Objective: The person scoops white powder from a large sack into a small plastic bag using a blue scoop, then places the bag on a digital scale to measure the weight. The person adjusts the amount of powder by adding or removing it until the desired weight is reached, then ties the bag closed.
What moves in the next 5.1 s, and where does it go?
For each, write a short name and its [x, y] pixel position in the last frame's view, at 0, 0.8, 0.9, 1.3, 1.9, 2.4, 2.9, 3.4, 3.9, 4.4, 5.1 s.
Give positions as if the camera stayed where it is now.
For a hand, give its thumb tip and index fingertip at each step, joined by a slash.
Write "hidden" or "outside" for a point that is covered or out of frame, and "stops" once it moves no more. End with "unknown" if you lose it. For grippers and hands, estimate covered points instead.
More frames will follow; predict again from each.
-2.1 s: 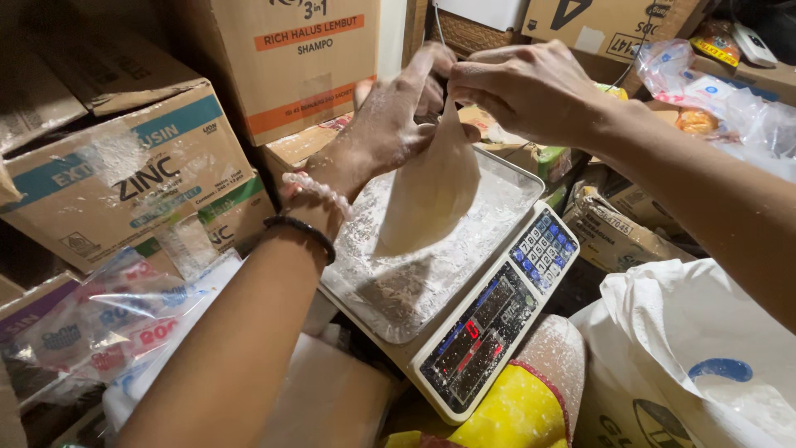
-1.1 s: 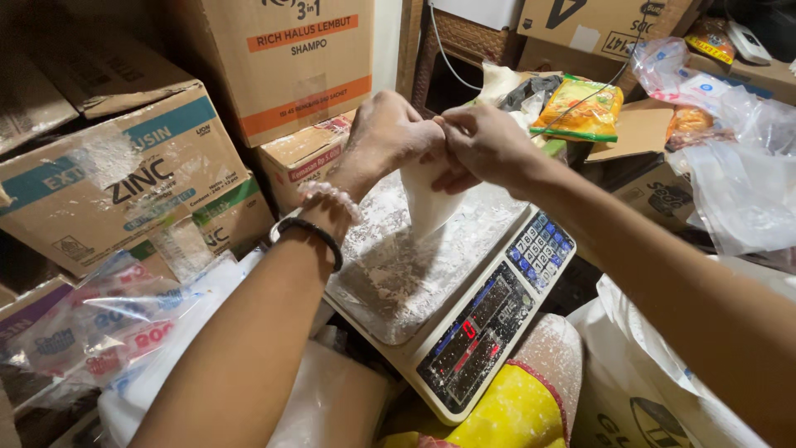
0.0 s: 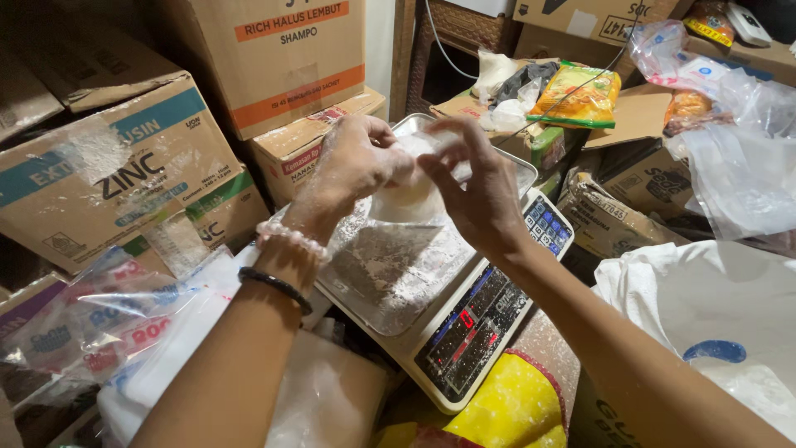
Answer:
small plastic bag of white powder: [408, 189] [392, 219] [394, 218] [398, 218] [396, 220] [403, 210] [398, 213] [404, 216] [407, 220] [412, 225] [419, 236]
left hand: [407, 161]/[403, 160] [381, 176]/[389, 165] [390, 172]/[392, 162] [403, 165]/[397, 159] [400, 161]/[401, 159] [383, 150]/[391, 158] [399, 141]/[399, 154] [390, 173]/[406, 151] [403, 161]/[408, 158] [400, 173]/[409, 188] [413, 133]/[425, 163]
right hand: [420, 163]/[426, 137] [396, 174]/[414, 130] [400, 169]/[417, 128] [416, 167]/[406, 154] [412, 152]/[411, 149] [403, 153]/[401, 139] [405, 172]/[410, 166] [398, 152]/[403, 150] [391, 142]/[396, 148] [396, 137]/[407, 146] [463, 179]/[429, 201]

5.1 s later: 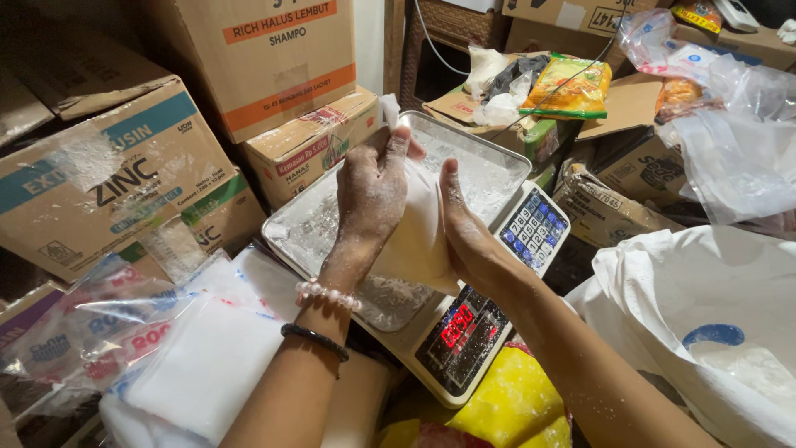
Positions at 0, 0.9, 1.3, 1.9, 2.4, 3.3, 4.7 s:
small plastic bag of white powder: [414, 230] [467, 251] [525, 262] [627, 304] [758, 368] outside outside
left hand: [402, 127]/[416, 156] [435, 163]/[462, 167] [500, 195]/[524, 188] [592, 251]/[596, 232] [693, 274]/[730, 297] outside outside
right hand: [455, 170]/[423, 195] [529, 191]/[464, 204] [607, 210]/[510, 205] [731, 278]/[614, 242] outside/[758, 315] outside outside

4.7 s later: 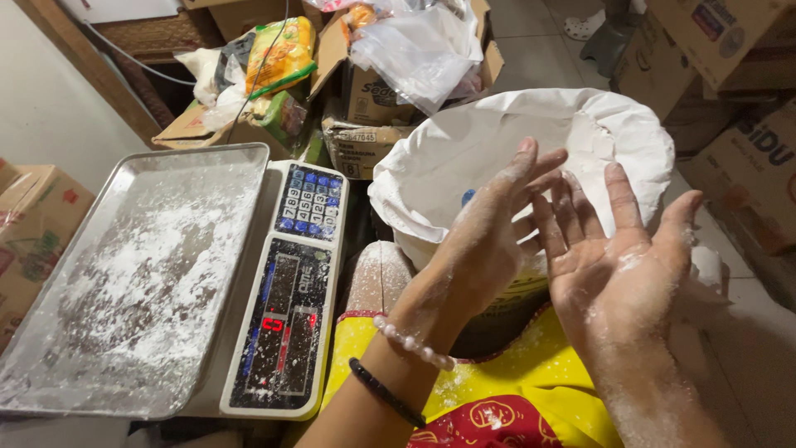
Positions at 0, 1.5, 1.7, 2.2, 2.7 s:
left hand: [522, 150]/[567, 160] outside outside outside outside
right hand: [706, 198]/[604, 167] outside outside outside outside

